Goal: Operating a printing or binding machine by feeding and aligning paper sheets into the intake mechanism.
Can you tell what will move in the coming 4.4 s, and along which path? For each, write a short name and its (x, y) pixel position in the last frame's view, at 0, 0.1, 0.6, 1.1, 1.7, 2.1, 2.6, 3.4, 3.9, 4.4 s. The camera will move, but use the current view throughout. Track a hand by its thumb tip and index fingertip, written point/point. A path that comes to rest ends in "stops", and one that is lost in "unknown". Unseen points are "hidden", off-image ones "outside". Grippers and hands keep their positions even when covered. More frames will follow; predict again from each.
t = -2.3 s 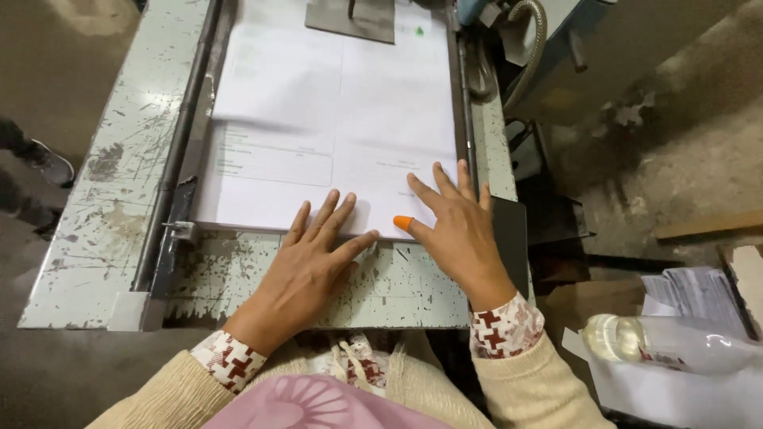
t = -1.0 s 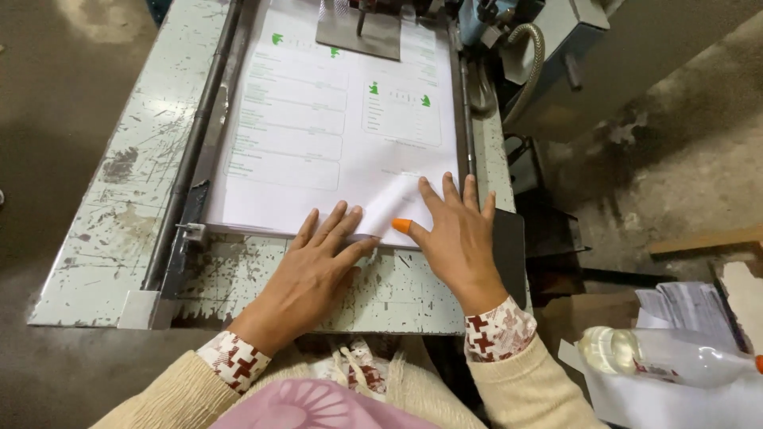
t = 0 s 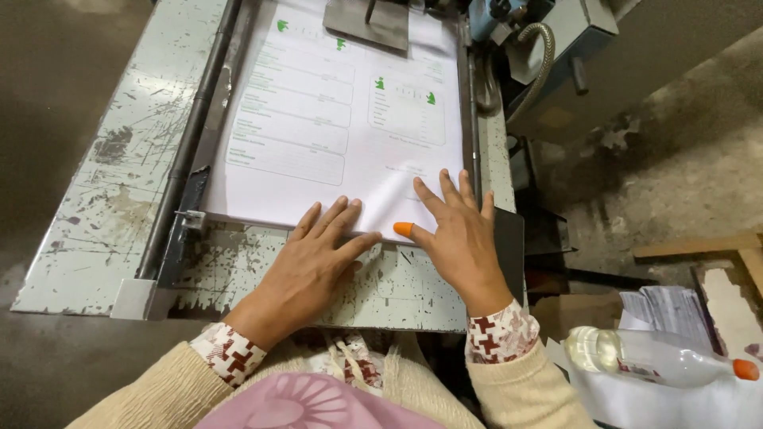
right hand: (397, 222)/(415, 182) (393, 220)/(414, 182) (398, 221)/(416, 183) (405, 223)/(420, 184) (410, 224)/(418, 186) (408, 221)/(415, 188) (413, 228)/(416, 195) (417, 225)/(418, 197) (420, 229)/(417, 200) (413, 225)/(421, 196)

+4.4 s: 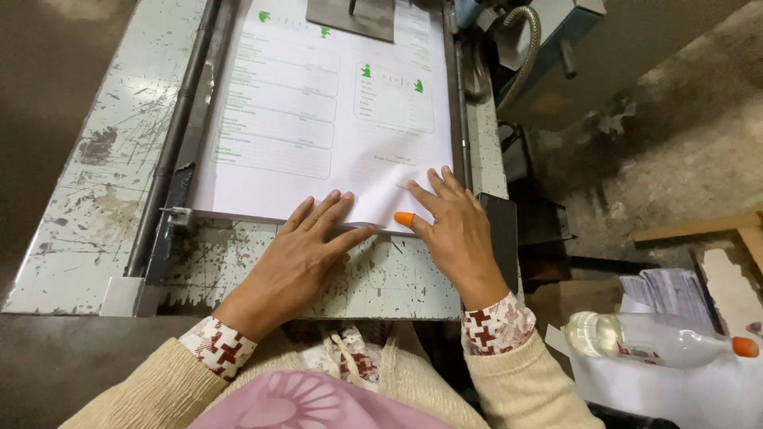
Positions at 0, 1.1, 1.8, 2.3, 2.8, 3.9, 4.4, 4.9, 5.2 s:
right hand: (402, 214)/(409, 185) (401, 209)/(421, 169) (403, 209)/(436, 173) (412, 218)/(441, 171) (410, 217)/(443, 167) (409, 218)/(439, 173) stops

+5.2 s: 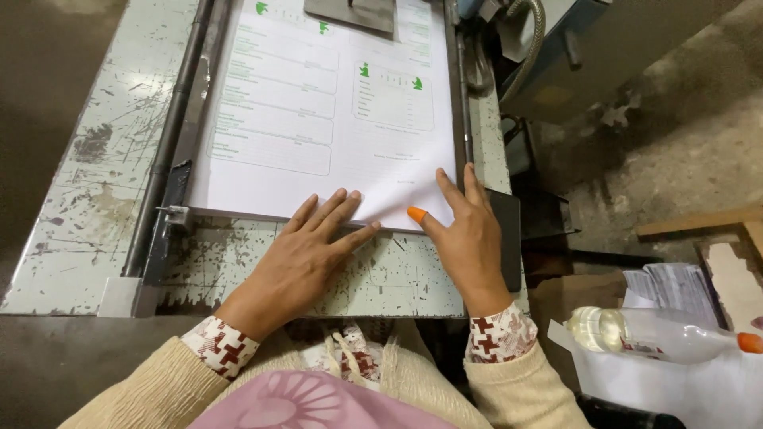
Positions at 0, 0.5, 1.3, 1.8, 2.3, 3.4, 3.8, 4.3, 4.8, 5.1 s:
white paper sheets with green print: (331, 105) (343, 110) (339, 107) (338, 100) (341, 106) (330, 118) (318, 114) (293, 77) (293, 70) (297, 58)
left hand: (348, 255)/(381, 225) (344, 254)/(387, 222) (336, 249)/(381, 220) (335, 248)/(380, 217) (338, 252)/(384, 221) (331, 255)/(374, 224) (339, 252)/(368, 228) (106, 282)/(182, 259) outside outside
right hand: (411, 210)/(439, 169) (415, 212)/(443, 168) (416, 214)/(442, 167) (420, 219)/(442, 169) (415, 214)/(444, 168) (381, 222)/(376, 160) (313, 142)/(322, 102) (284, 149)/(290, 102) (281, 147)/(285, 102) (278, 139)/(284, 95)

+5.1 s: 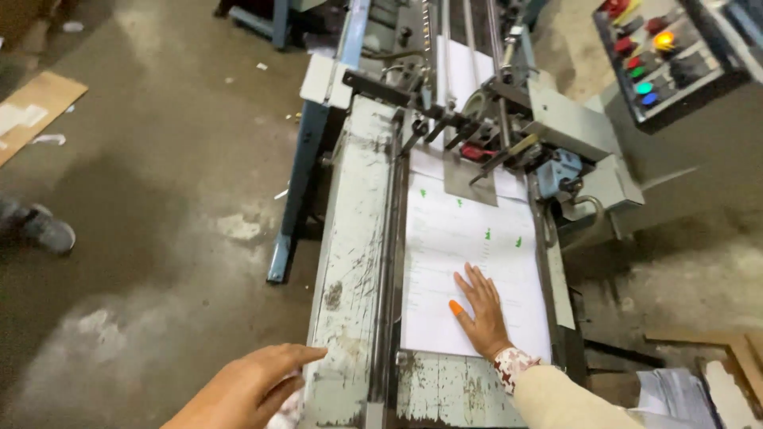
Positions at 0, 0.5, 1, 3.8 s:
white paper sheets with green print: (467, 253) (474, 242) (463, 240) (475, 223)
left hand: (303, 382)/(326, 355) (424, 290)/(444, 271) (416, 305)/(426, 288) (408, 302)/(432, 306)
right hand: (452, 304)/(455, 273) (454, 297)/(457, 265) (451, 288)/(453, 269) (433, 200)/(438, 204)

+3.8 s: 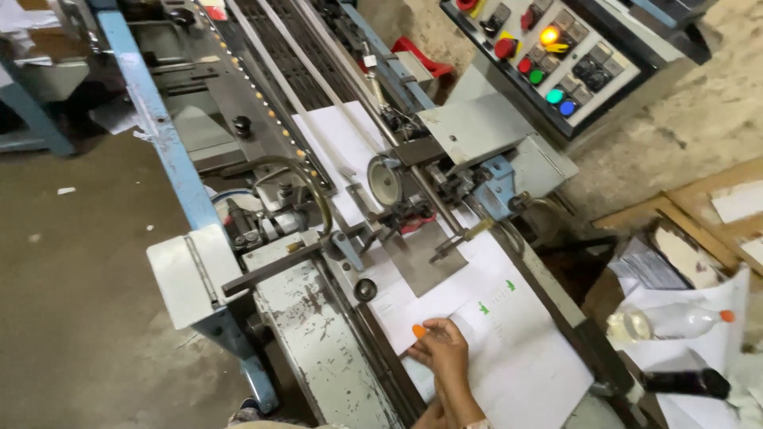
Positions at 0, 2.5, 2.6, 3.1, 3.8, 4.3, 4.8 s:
white paper sheets with green print: (483, 340) (460, 297) (460, 297) (460, 297) (468, 323) (499, 331) (506, 345)
left hand: (443, 406)/(468, 397) (520, 173)/(529, 149) (531, 227)/(544, 198) unknown

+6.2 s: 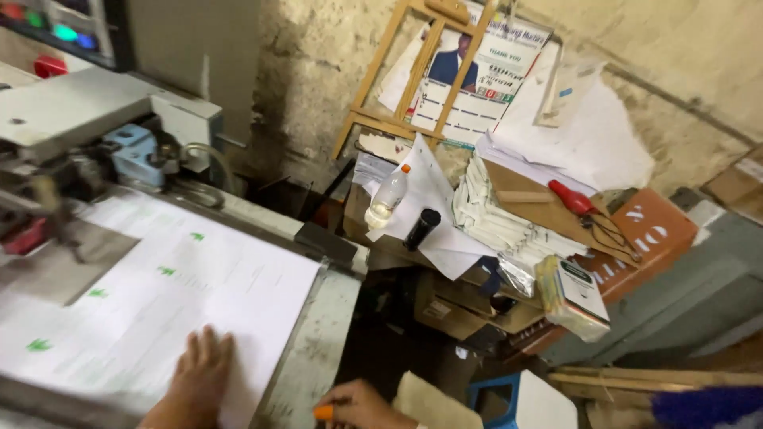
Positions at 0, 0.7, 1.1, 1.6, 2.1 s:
clear plastic bottle with orange cap: (387, 197) (390, 199) (388, 205) (399, 169) (252, 286)
left hand: (208, 399)/(228, 335) outside/(233, 338) outside/(235, 334) (218, 418)/(241, 326) (219, 403)/(227, 358)
right hand: (316, 411)/(314, 412) (399, 180)/(410, 160) (399, 189)/(408, 186) (404, 121)/(420, 124) (240, 232)/(253, 224)

